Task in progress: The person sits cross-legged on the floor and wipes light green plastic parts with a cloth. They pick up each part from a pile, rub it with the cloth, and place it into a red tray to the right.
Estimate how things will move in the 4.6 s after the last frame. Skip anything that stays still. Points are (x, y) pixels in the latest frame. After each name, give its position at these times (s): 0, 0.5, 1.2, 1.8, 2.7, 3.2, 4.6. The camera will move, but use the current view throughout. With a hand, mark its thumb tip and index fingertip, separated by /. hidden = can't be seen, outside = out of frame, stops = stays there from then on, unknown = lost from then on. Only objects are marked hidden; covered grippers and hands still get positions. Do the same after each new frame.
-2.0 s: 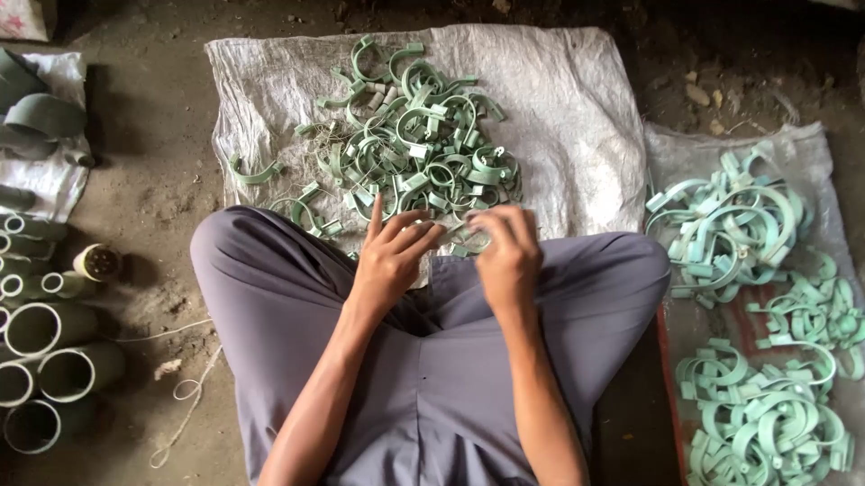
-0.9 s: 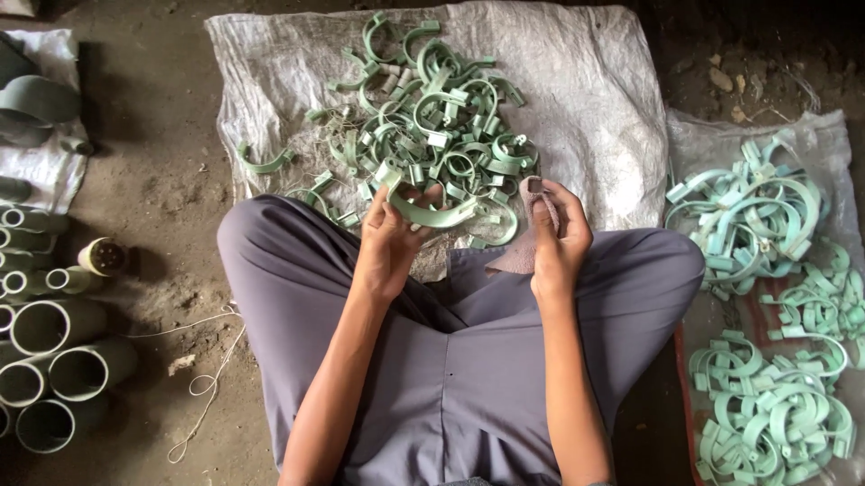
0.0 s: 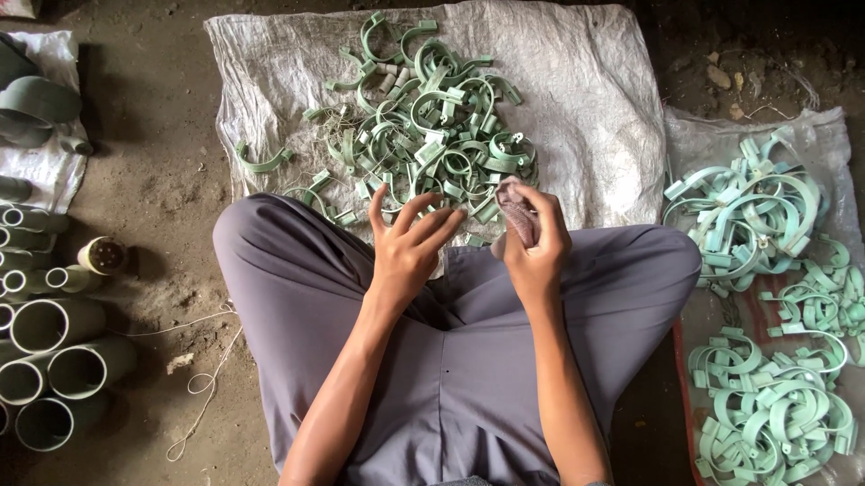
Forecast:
pinkish-mauve cloth: (516, 217) (510, 222) (497, 225) (501, 222) (498, 224) (505, 222) (499, 240)
left hand: (436, 219)/(463, 217) (441, 217)/(459, 217) (455, 220)/(465, 217) (460, 226)/(465, 219) (459, 224)/(467, 220) (456, 225)/(468, 219) (452, 226)/(461, 217)
right hand: (509, 208)/(514, 192) (506, 209)/(499, 202) (493, 214)/(484, 221) (506, 215)/(491, 220) (494, 217)/(485, 223) (502, 213)/(490, 220) (489, 211)/(476, 225)

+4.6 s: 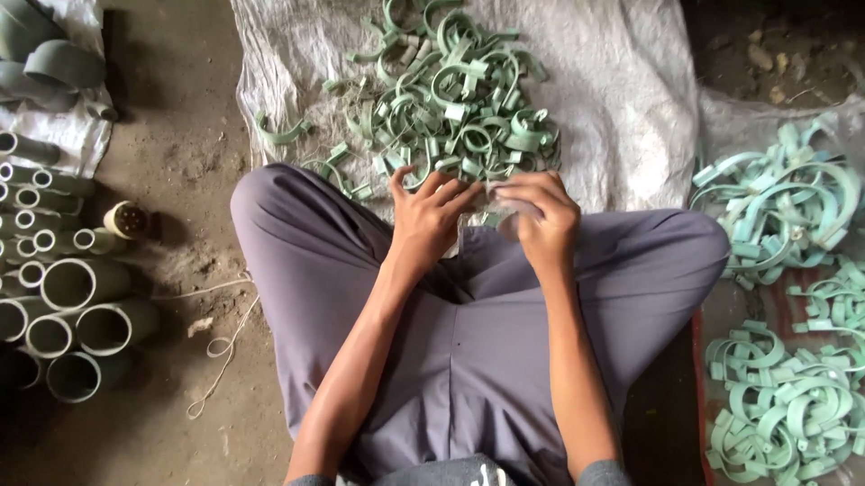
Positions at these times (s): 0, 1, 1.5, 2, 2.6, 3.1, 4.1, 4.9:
pinkish-mauve cloth: (518, 213) (536, 203) (516, 230) (490, 221) (446, 230) (444, 232) (450, 229) (450, 221)
light green curved plastic clamp: (487, 193) (435, 212) (454, 213) (448, 199) (421, 178) (414, 174) (416, 176) (416, 181)
left hand: (469, 198)/(479, 190) (411, 215)/(418, 206) (461, 191)/(469, 180) (456, 175)/(459, 152) (405, 155)/(418, 141) (396, 153)/(406, 135) (398, 154)/(411, 137) (393, 159)/(409, 146)
right hand: (508, 183)/(494, 197) (541, 171)/(542, 158) (521, 191)/(514, 177) (484, 205)/(483, 185) (437, 224)/(426, 211) (431, 227)/(427, 223) (437, 223)/(443, 227) (438, 211)/(439, 214)

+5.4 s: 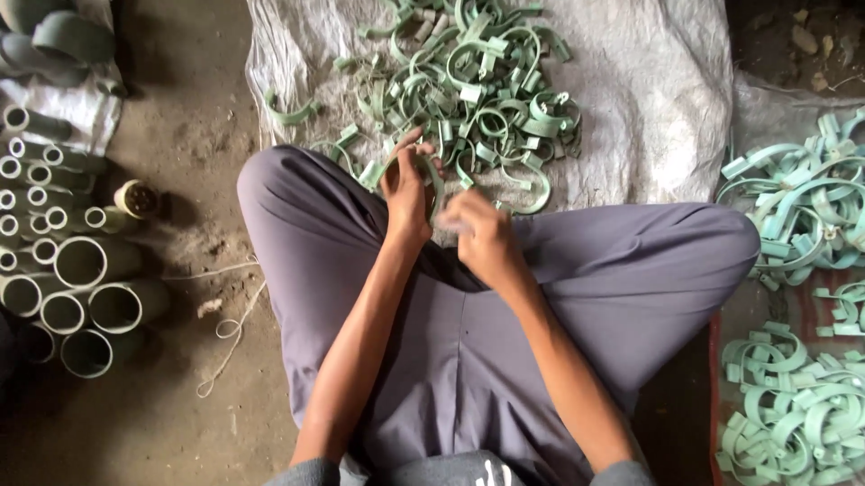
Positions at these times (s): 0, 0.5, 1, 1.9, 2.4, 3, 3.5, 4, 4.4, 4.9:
pinkish-mauve cloth: (454, 223) (463, 217) (476, 229) (495, 233) (490, 211) (530, 196) (536, 198) (533, 211) (554, 196) (516, 203)
light green curved plastic clamp: (428, 169) (429, 170) (442, 166) (450, 180) (442, 177) (478, 184) (484, 185) (481, 184) (494, 166) (497, 169)
left hand: (410, 147)/(423, 129) (410, 146)/(423, 131) (429, 143)/(450, 127) (421, 143)/(439, 132) (408, 144)/(423, 129) (480, 162)/(501, 192) (489, 164)/(506, 210) (479, 164)/(492, 206) (492, 173)/(495, 153) (500, 191)/(496, 162)
right hand: (460, 216)/(446, 228) (470, 206)/(455, 217) (460, 207)/(456, 195) (516, 169)/(504, 155) (472, 197)/(469, 194) (515, 179)/(517, 166) (535, 182)/(523, 174) (540, 185)/(535, 169) (564, 174)/(570, 158) (517, 182)/(505, 173)

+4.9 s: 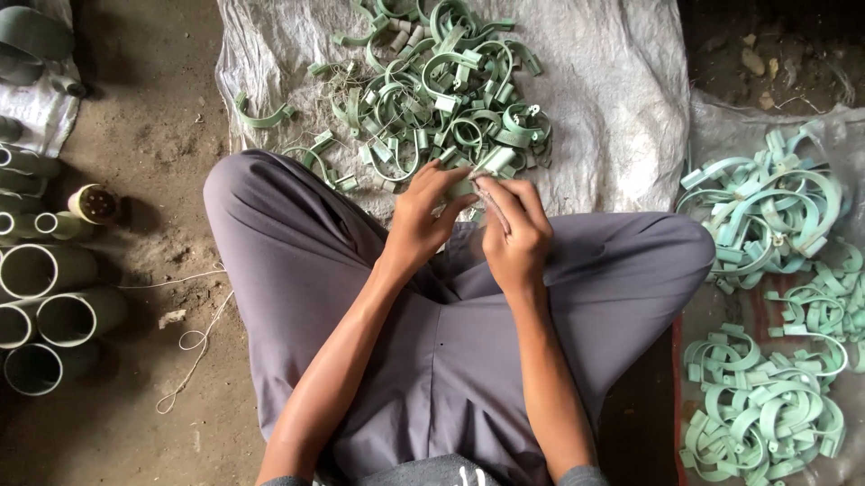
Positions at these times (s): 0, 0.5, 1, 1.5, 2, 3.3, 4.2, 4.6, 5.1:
pinkish-mauve cloth: (491, 209) (500, 199) (514, 212) (471, 190) (473, 191) (522, 228) (525, 193) (511, 197) (476, 191)
light green curved plastic clamp: (472, 177) (470, 183) (488, 174) (479, 177) (489, 177) (493, 196) (485, 192) (484, 196) (504, 190)
left hand: (475, 197)/(471, 170) (478, 200)/(473, 167) (480, 196)/(475, 166) (455, 190)/(457, 172) (461, 193)/(464, 173) (486, 213)/(486, 186) (479, 204)/(479, 183) (474, 206)/(477, 188) (494, 209)/(505, 166)
right hand: (491, 189)/(480, 180) (498, 188)/(483, 174) (529, 180)/(537, 154) (476, 207)/(457, 183) (481, 203)/(464, 180) (543, 191)/(529, 169) (532, 186)/(507, 182) (514, 193)/(490, 196) (525, 202)/(528, 185)

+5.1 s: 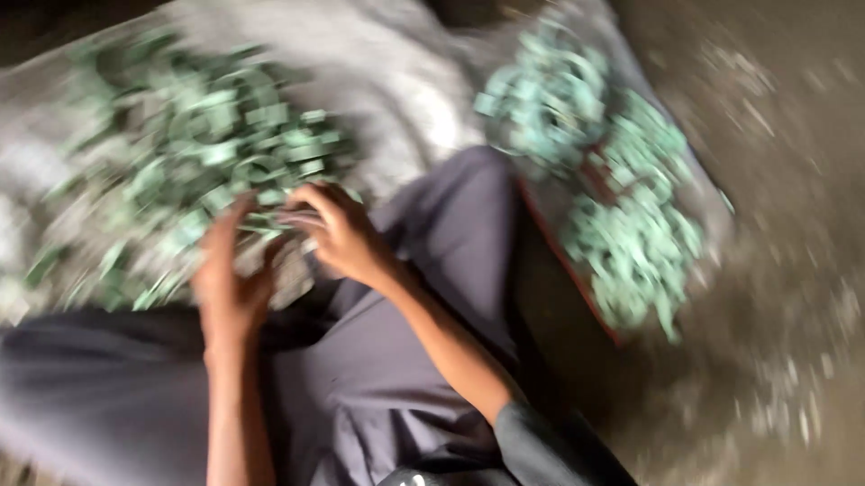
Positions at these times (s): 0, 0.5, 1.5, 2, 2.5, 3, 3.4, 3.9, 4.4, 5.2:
pinkish-mauve cloth: (300, 217) (671, 236) (641, 258) (526, 43) (307, 55) (307, 55) (253, 36) (241, 26) (244, 178) (250, 203)
light green curved plastic clamp: (270, 220) (734, 183) hidden hidden hidden hidden hidden hidden hidden hidden
light green curved plastic clamp: hidden hidden hidden hidden hidden hidden hidden (200, 49) (197, 213) (190, 216)
left hand: (275, 241)/(248, 201) (254, 224)/(219, 188) (170, 249)/(141, 228) (154, 237)/(152, 215) (174, 230)/(179, 207) (185, 211)/(192, 192) (194, 202)/(203, 185) (192, 234)/(181, 205) (148, 294)/(90, 286) (214, 232)/(187, 207)
right hand: (303, 218)/(290, 203) (729, 218)/(734, 207) (669, 241)/(679, 235) (517, 31)/(537, 8) (391, 74)/(380, 75) (331, 85)/(331, 57) (244, 51)/(247, 48) (255, 62)/(260, 58) (260, 224)/(273, 221) (248, 223)/(243, 189)

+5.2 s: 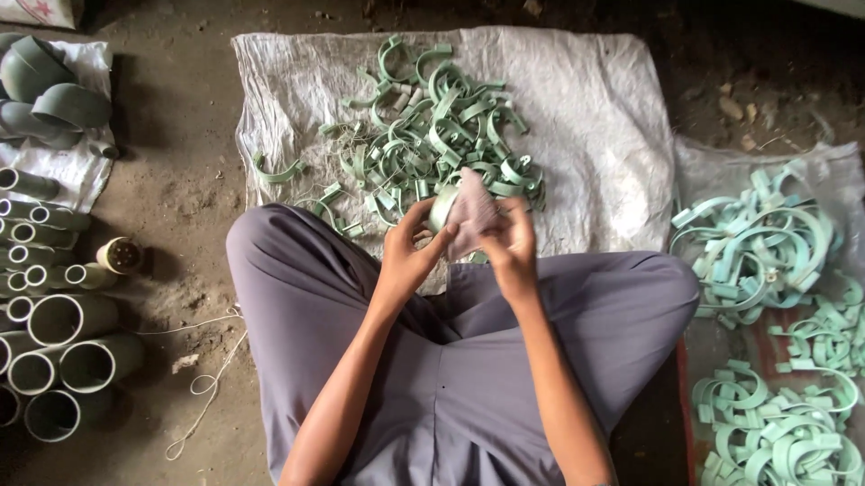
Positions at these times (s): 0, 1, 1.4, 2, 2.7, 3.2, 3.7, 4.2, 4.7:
pinkish-mauve cloth: (473, 213) (477, 240) (483, 237) (475, 226) (471, 231) (466, 237) (465, 229) (475, 230) (493, 224)
light green curved plastic clamp: (443, 207) (447, 232) (452, 228) (451, 228) (453, 232) (449, 239) (452, 236) (462, 243) (464, 233)
left hand: (453, 227)/(443, 198) (460, 240)/(460, 216) (463, 243)/(458, 221) (461, 241)/(458, 221) (464, 245)/(461, 235) (460, 254)/(456, 243) (463, 247)/(459, 238) (470, 249)/(469, 230) (462, 245)/(465, 222)
right hand: (477, 233)/(489, 206) (464, 235)/(462, 224) (471, 234)/(471, 225) (468, 222)/(466, 217) (469, 230)/(466, 236) (466, 233)/(464, 243) (471, 222)/(467, 232) (484, 221)/(476, 234) (496, 220)/(494, 227)

